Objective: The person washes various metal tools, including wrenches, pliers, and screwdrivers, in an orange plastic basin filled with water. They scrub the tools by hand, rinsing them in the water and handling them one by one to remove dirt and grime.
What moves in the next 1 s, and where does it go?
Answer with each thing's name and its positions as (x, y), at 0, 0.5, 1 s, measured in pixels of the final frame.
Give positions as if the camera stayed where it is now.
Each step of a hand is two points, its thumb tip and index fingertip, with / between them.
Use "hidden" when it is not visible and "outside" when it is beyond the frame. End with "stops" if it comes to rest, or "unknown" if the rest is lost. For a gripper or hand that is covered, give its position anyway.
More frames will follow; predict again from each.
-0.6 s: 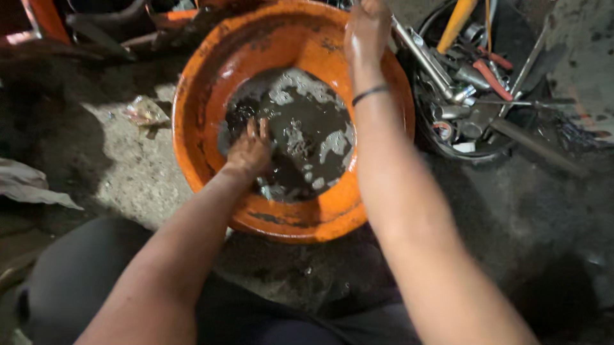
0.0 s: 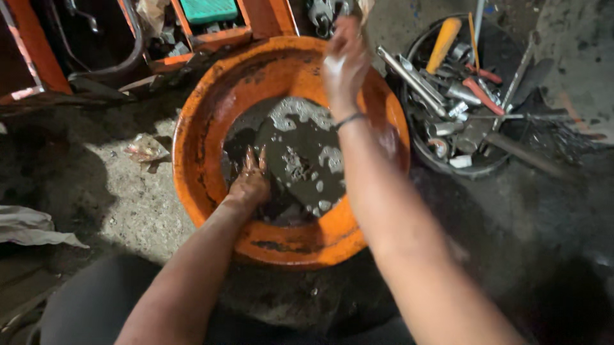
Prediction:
slim steel wrench: hidden (257, 155) (280, 138)
left hand: (263, 180)/(259, 147) (262, 162)/(257, 160) (271, 153)/(274, 154)
right hand: (342, 40)/(338, 31) (302, 189)/(303, 177) (309, 153)/(300, 148)

